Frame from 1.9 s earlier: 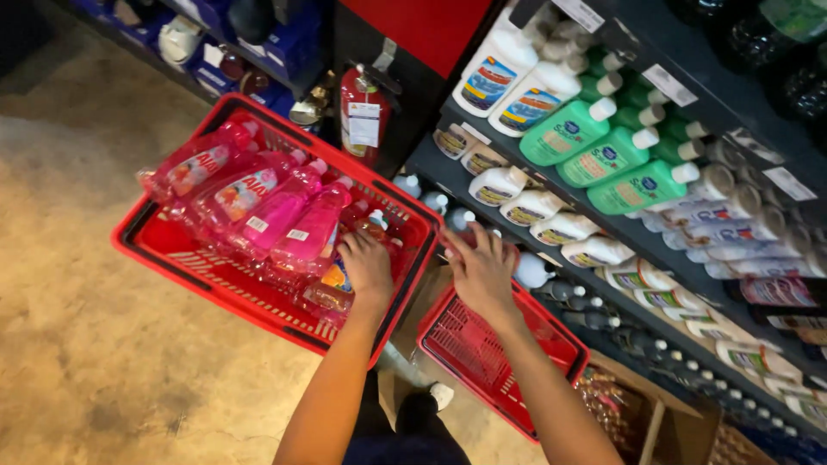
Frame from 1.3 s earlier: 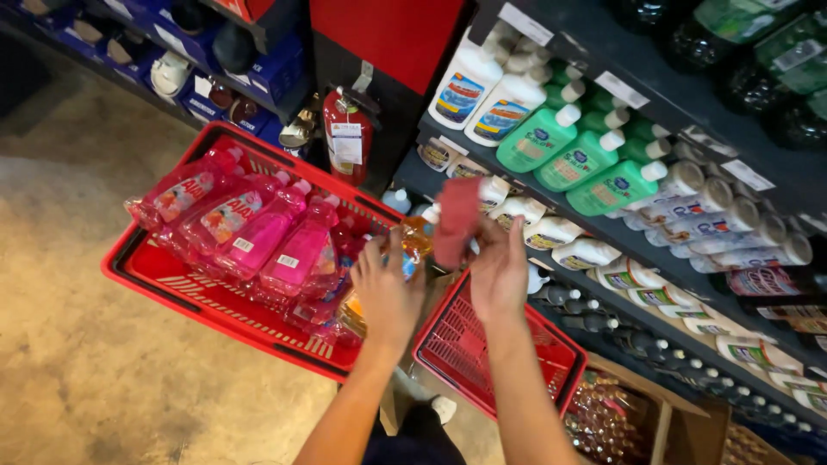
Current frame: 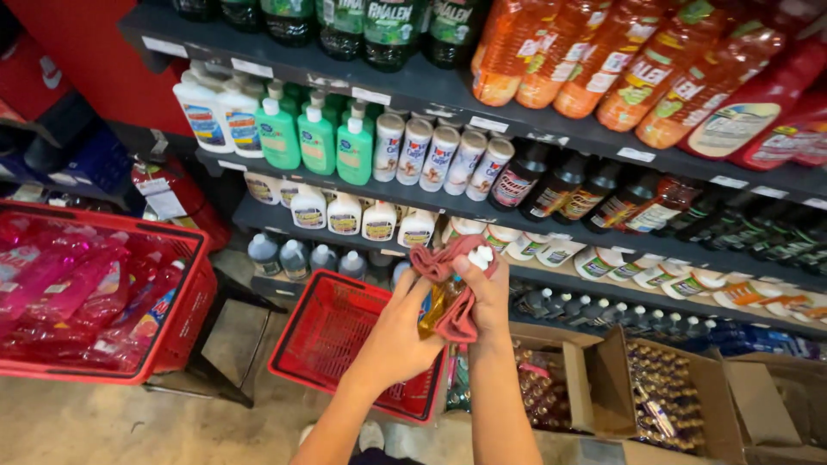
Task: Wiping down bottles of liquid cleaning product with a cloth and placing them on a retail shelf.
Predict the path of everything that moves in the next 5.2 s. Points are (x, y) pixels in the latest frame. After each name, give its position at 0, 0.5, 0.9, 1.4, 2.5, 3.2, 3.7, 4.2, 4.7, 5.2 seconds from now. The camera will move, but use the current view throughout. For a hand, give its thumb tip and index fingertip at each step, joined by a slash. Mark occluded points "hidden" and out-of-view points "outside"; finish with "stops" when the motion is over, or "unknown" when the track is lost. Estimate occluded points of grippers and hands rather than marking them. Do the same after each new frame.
yellow Ajax dish soap bottle: (442, 297) (441, 307) (401, 277) (342, 266) (371, 247) (391, 305) (348, 243) (343, 207) (336, 224) (347, 225)
red cleaning cloth: (455, 284) (487, 282) (436, 295) (437, 231) (403, 247) (431, 281) (342, 278) (346, 283) (361, 300) (387, 320)
left hand: (453, 332)/(450, 269) (432, 346)/(428, 297) (376, 311)/(386, 276) (317, 301)/(327, 269) (343, 305)/(343, 256) (329, 299)/(363, 292) (293, 270)/(320, 248) (336, 249)/(352, 199) (323, 215)/(370, 209) (321, 234)/(373, 204)
right hand: (459, 263)/(461, 247) (523, 241)/(510, 233) (453, 254)/(434, 240) (494, 232)/(471, 214) (379, 271)/(432, 203) (450, 252)/(400, 247) (326, 264)/(334, 236) (311, 314)/(315, 267) (326, 311)/(361, 257) (359, 328)/(375, 298)

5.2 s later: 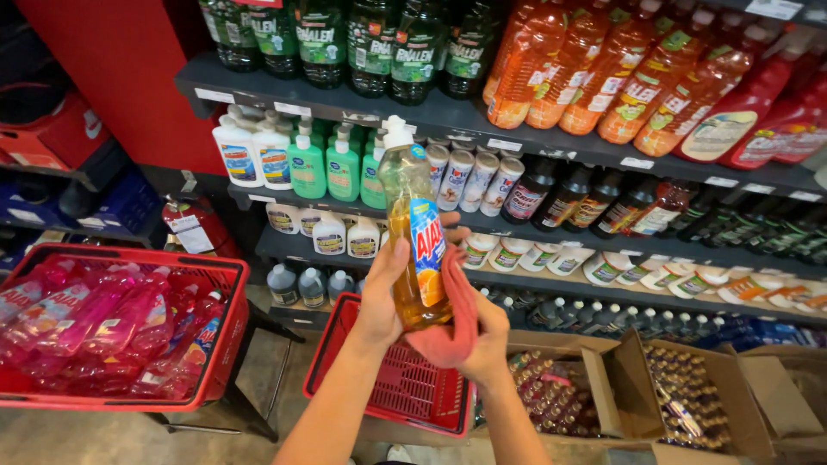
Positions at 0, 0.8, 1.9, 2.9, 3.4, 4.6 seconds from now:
yellow Ajax dish soap bottle: (416, 232) (481, 263) (511, 246) (564, 260) (508, 241) (594, 13)
red cleaning cloth: (451, 316) (484, 291) (503, 297) (579, 330) (520, 316) (551, 147)
left hand: (399, 241)/(433, 214) (458, 297)/(457, 247) (458, 281)/(478, 262) (560, 226)/(568, 231) (492, 188)/(520, 199) (573, 61)/(566, 43)
right hand: (426, 326)/(438, 298) (457, 261)/(482, 240) (518, 266)/(508, 255) (562, 324)/(577, 263) (514, 306)/(536, 270) (549, 120)/(581, 82)

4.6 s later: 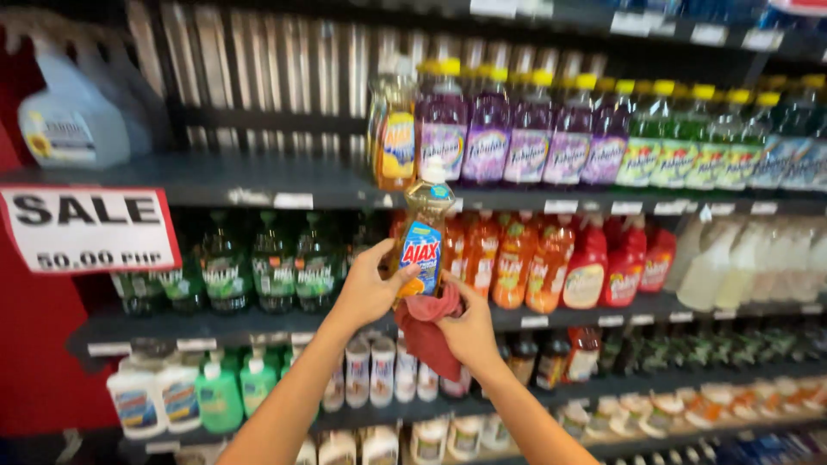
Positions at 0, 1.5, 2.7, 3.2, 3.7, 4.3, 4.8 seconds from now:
yellow Ajax dish soap bottle: (423, 239) (402, 136) (403, 136) (401, 130) (402, 134) (396, 137) (396, 139)
red cleaning cloth: (430, 329) (405, 223) (409, 218) (405, 215) (375, 218) (367, 226) (367, 219)
left hand: (419, 269)/(412, 258) (401, 170)/(382, 176) (404, 165)/(384, 170) (400, 167)/(385, 173) (363, 184)/(355, 172) (372, 130)/(369, 141) (384, 136)/(379, 147)
right hand: (421, 310)/(437, 277) (404, 190)/(416, 176) (414, 187)/(419, 184) (413, 186)/(416, 184) (378, 196)/(367, 184) (363, 207)/(353, 182) (358, 209)/(354, 183)

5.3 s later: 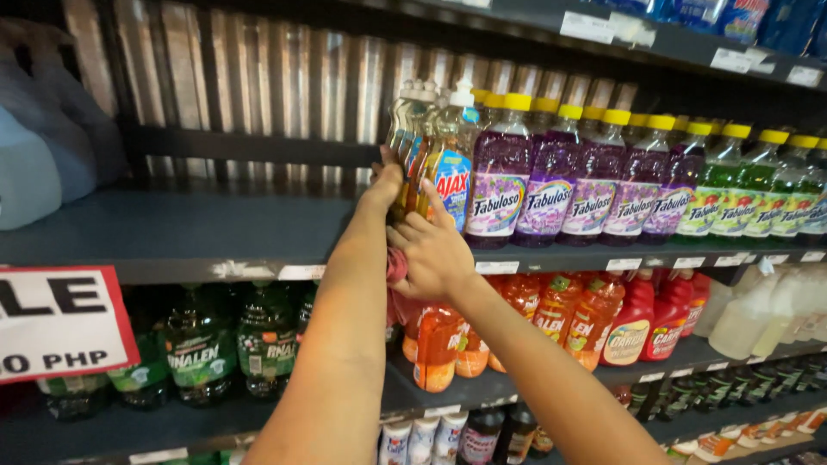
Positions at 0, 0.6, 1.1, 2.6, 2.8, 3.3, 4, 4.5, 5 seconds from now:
yellow Ajax dish soap bottle: (447, 171) (455, 169) (463, 242) hidden hidden hidden hidden hidden hidden
red cleaning cloth: (398, 282) (397, 297) outside outside outside outside outside outside outside
left hand: (381, 146)/(374, 165) (397, 175)/(382, 189) outside outside outside outside outside unknown
right hand: (382, 271)/(386, 227) (403, 278)/(401, 240) (458, 463)/(461, 408) outside outside outside outside outside outside

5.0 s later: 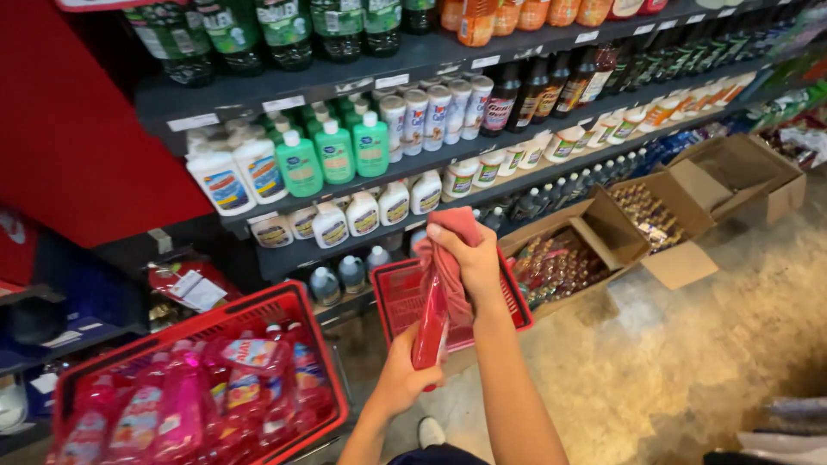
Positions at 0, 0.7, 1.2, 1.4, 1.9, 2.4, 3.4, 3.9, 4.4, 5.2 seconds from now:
red cleaning cloth: (447, 261) (549, 249) (532, 222) (516, 225) (448, 253) (427, 264) (444, 233) (531, 202) (570, 220) (535, 204)
pink Ajax dish soap bottle: (433, 316) (497, 317) (479, 287) (467, 279) (437, 237) (426, 221) (410, 202) (447, 199) (489, 193) (488, 190)
left hand: (440, 377)/(446, 337) (479, 363)/(529, 352) (443, 284)/(474, 273) (422, 274)/(450, 253) (395, 273)/(416, 254) (406, 224)/(410, 204) (416, 187)/(432, 177) (476, 190)/(477, 169) (536, 201)/(513, 163) (501, 181)/(510, 148)
right hand: (436, 233)/(434, 228) (555, 234)/(526, 218) (537, 205)/(515, 190) (512, 209)/(499, 195) (439, 239)/(447, 200) (403, 260)/(424, 217) (449, 240)/(455, 209) (538, 194)/(526, 180) (572, 175)/(540, 167) (525, 207)/(520, 164)

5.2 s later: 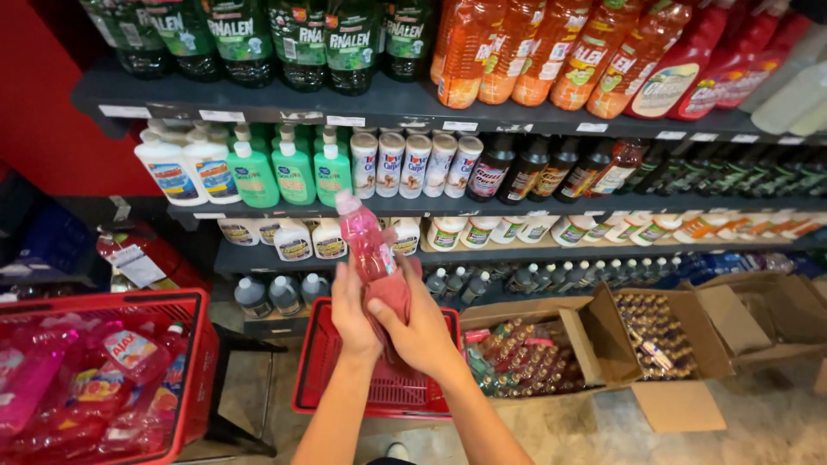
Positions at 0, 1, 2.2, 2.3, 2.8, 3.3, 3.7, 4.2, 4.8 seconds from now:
red cleaning cloth: (389, 304) (362, 294) (471, 293) (471, 292) (491, 292) (438, 251) (392, 255) (402, 262) (422, 99)
pink Ajax dish soap bottle: (373, 265) (359, 275) (474, 291) (466, 288) (458, 285) (420, 279) (372, 243) (368, 213) outside
left hand: (341, 269)/(377, 232) (317, 258)/(361, 249) (463, 329)/(455, 287) (463, 323)/(463, 293) (449, 314)/(440, 279) (409, 310)/(408, 286) (352, 273)/(362, 269) (349, 233)/(376, 225) (404, 40)/(402, 36)
right hand: (368, 305)/(395, 251) (329, 268)/(361, 242) (467, 272)/(472, 265) (480, 267)/(477, 270) (551, 267)/(500, 233) (436, 220)/(441, 211) (393, 226)/(402, 198) (406, 248)/(402, 233) (421, 54)/(451, 33)

